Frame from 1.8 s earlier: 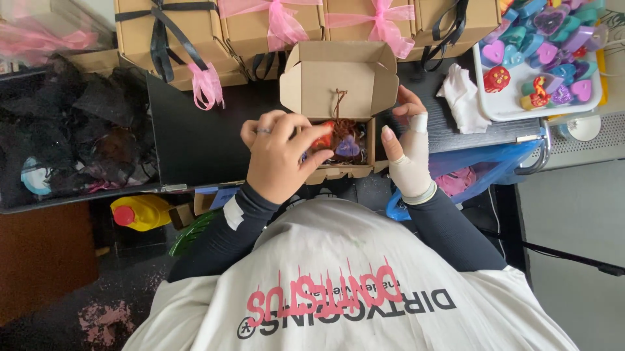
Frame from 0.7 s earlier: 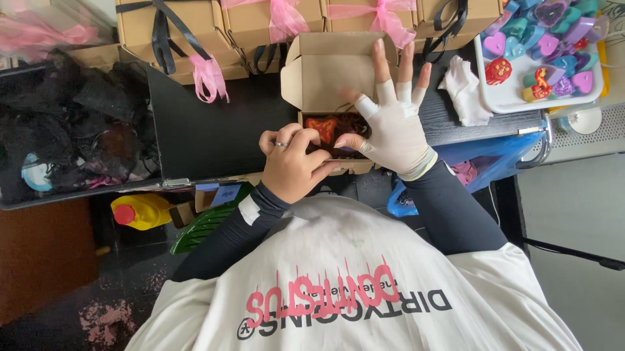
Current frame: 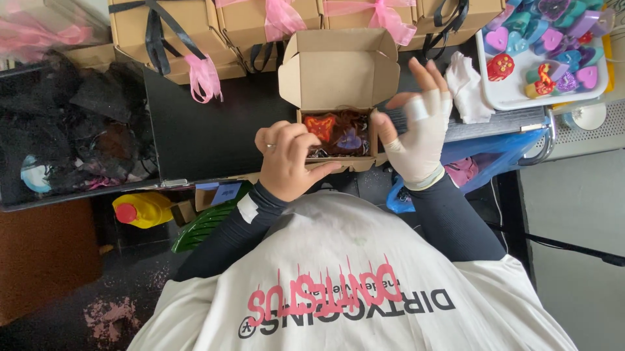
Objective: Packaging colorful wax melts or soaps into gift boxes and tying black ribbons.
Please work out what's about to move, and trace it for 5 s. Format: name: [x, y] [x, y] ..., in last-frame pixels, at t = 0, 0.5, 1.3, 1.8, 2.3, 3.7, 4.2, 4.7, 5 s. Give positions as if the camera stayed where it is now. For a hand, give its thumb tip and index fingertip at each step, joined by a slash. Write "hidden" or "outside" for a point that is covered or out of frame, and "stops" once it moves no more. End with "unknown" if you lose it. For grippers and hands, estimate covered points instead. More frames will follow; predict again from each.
small brown cardboard gift box: [337, 129] [338, 132] [342, 184] [340, 168] [332, 171] [360, 118] stops
left hand: [339, 167]/[316, 138] [333, 166]/[257, 98] [327, 208]/[315, 160] [328, 195]/[300, 138] [319, 191]/[284, 131] [344, 152]/[336, 97] [346, 151]/[339, 99] stops
right hand: [372, 115]/[393, 104] [410, 126]/[384, 78] [360, 223]/[376, 165] [363, 174]/[375, 126] [357, 179]/[390, 110] [450, 171]/[452, 172] [438, 169]/[477, 157] [443, 165]/[445, 164] [436, 171]/[444, 161]

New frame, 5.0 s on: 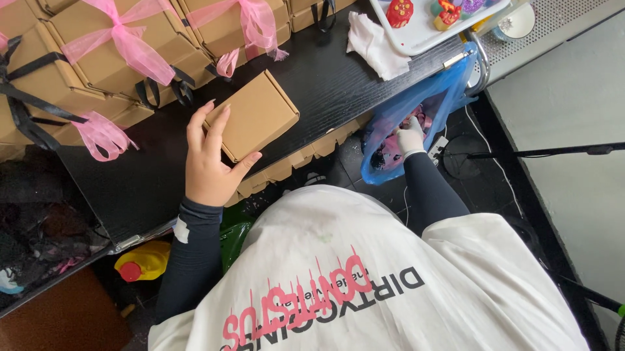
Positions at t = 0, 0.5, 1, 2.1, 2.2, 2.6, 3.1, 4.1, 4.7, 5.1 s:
black satin ribbon: hidden [411, 121] [423, 115] [338, 151] [340, 154] [274, 189] [298, 183] [288, 155] [223, 197] [227, 186]
left hand: [260, 153]/[225, 107] [262, 154]/[229, 108] [261, 155]/[193, 114] [334, 150]/[341, 163] [315, 157]/[325, 171] [230, 199]/[245, 215] [290, 191]/[303, 199] [205, 213]/[209, 173] [213, 207]/[216, 199] [206, 194]/[201, 196]
right hand: [394, 128]/[398, 116] [406, 119]/[413, 117] [410, 110]/[415, 113] [358, 150]/[354, 143] [369, 142]/[363, 136] [408, 125]/[407, 119] [318, 198]/[304, 177] [371, 92]/[360, 95] [302, 170]/[272, 139] [249, 195]/[236, 178]

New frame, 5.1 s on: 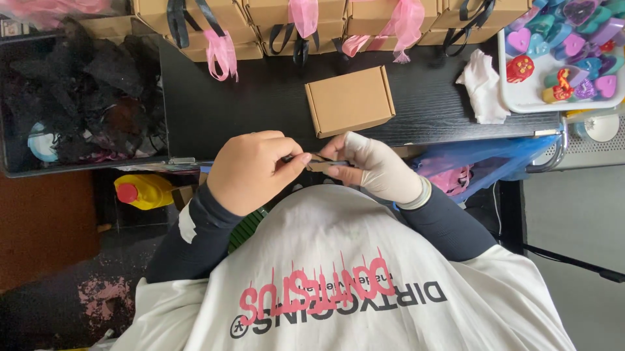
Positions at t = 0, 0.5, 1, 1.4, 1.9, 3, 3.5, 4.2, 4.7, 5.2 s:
small brown cardboard gift box: [350, 101] [350, 101] [350, 101] [345, 103] [324, 117] [320, 163] [306, 158] [319, 164] [315, 171] [300, 155]
black satin ribbon: [320, 161] [339, 178] [339, 160] [276, 165] [315, 176] [369, 155] [380, 150] [366, 167] [356, 179] [353, 176]
left hand: [306, 160]/[298, 160] [292, 188]/[300, 197] [278, 169]/[276, 170] [239, 154]/[292, 163] [297, 142]/[316, 156] [307, 158]/[319, 148] [284, 138]/[311, 135] [300, 149]/[322, 145] [300, 154]/[327, 146] [282, 130]/[324, 133]
right hand: [332, 177]/[324, 157] [384, 170]/[396, 181] [400, 169]/[404, 155] [359, 134]/[361, 68] [323, 160]/[356, 93] [383, 153]/[388, 160] [416, 139]/[414, 150] [344, 158]/[321, 136] [354, 194]/[344, 187] [355, 178]/[348, 182]

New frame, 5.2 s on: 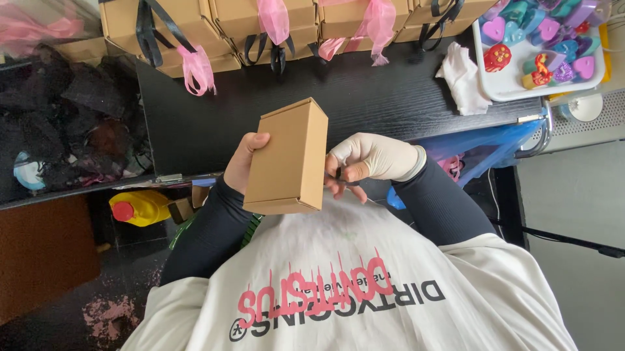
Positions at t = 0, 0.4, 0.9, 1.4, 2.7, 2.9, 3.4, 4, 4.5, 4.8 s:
small brown cardboard gift box: [286, 158] [279, 157] [285, 164] [302, 129] [291, 125] stops
black satin ribbon: [339, 175] [329, 164] [348, 152] [371, 124] [361, 118] [328, 128] [346, 115] [380, 109] [401, 111] [400, 115]
left hand: [265, 134]/[307, 135] [255, 137]/[288, 129] [265, 147]/[296, 135] [288, 118]/[294, 125] [242, 126]/[235, 78] [315, 142]/[324, 90] [307, 137]/[311, 97] [318, 172]/[336, 104] [319, 172]/[339, 123] [317, 173]/[334, 124]
right hand: [341, 177]/[335, 182] [337, 178]/[349, 163] [386, 151]/[393, 160] [402, 123]/[409, 113] [427, 124]/[439, 100] [345, 165]/[344, 124] [394, 94]/[382, 100] [452, 83]/[438, 83] [494, 74]/[480, 77] [483, 85]/[494, 71]

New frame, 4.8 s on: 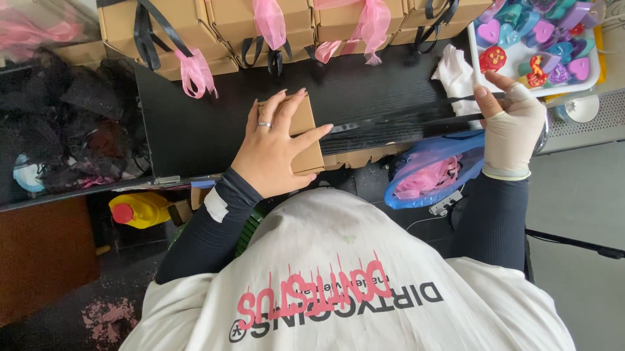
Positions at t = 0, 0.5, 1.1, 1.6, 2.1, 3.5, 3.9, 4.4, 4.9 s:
small brown cardboard gift box: [291, 132] [290, 132] [293, 132] [299, 120] [300, 125] [314, 126] stops
black satin ribbon: [395, 119] [389, 130] [408, 131] [306, 148] [310, 129] [313, 134] stops
left hand: [313, 177]/[329, 129] [313, 177]/[329, 130] [317, 176]/[320, 126] [337, 139]/[328, 111] [318, 134]/[310, 83] [291, 151]/[304, 144] [275, 163]/[290, 148] [306, 154]/[300, 153] [302, 139]/[295, 139]
right hand: [477, 89]/[488, 75] [482, 140]/[491, 141] [605, 111]/[561, 143] [297, 251]/[301, 237] [322, 105]/[326, 84] [322, 120]/[335, 110] [322, 119]/[336, 111] [322, 122]/[336, 114] [324, 132]/[340, 121]

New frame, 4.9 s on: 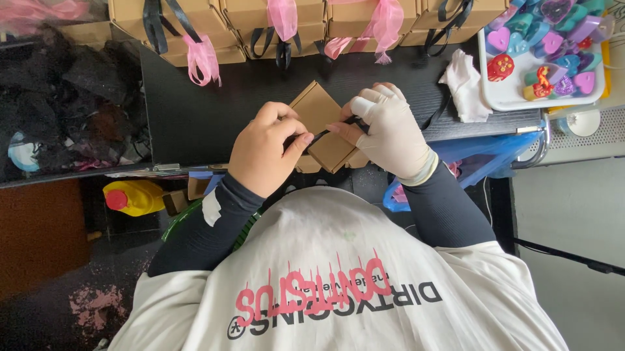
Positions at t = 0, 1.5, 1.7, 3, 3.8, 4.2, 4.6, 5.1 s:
small brown cardboard gift box: [321, 127] [323, 128] [324, 128] [426, 121] [399, 98] [330, 134] [308, 126] [299, 112]
black satin ribbon: [320, 135] [324, 143] [323, 141] [394, 126] [372, 103] [339, 150] [320, 142] [310, 117]
left hand: [311, 136]/[303, 136] [303, 142]/[309, 140] [312, 140]/[305, 133] [334, 169]/[328, 186] [334, 161]/[342, 160] [278, 133]/[296, 109] [292, 132]/[284, 111] [289, 112]/[267, 90]
right hand: [333, 130]/[349, 121] [353, 154]/[365, 173] [353, 152]/[357, 168] [410, 139]/[398, 151] [407, 125]/[379, 122] [374, 142]/[353, 139] [365, 133]/[370, 140] [359, 106]/[376, 116]

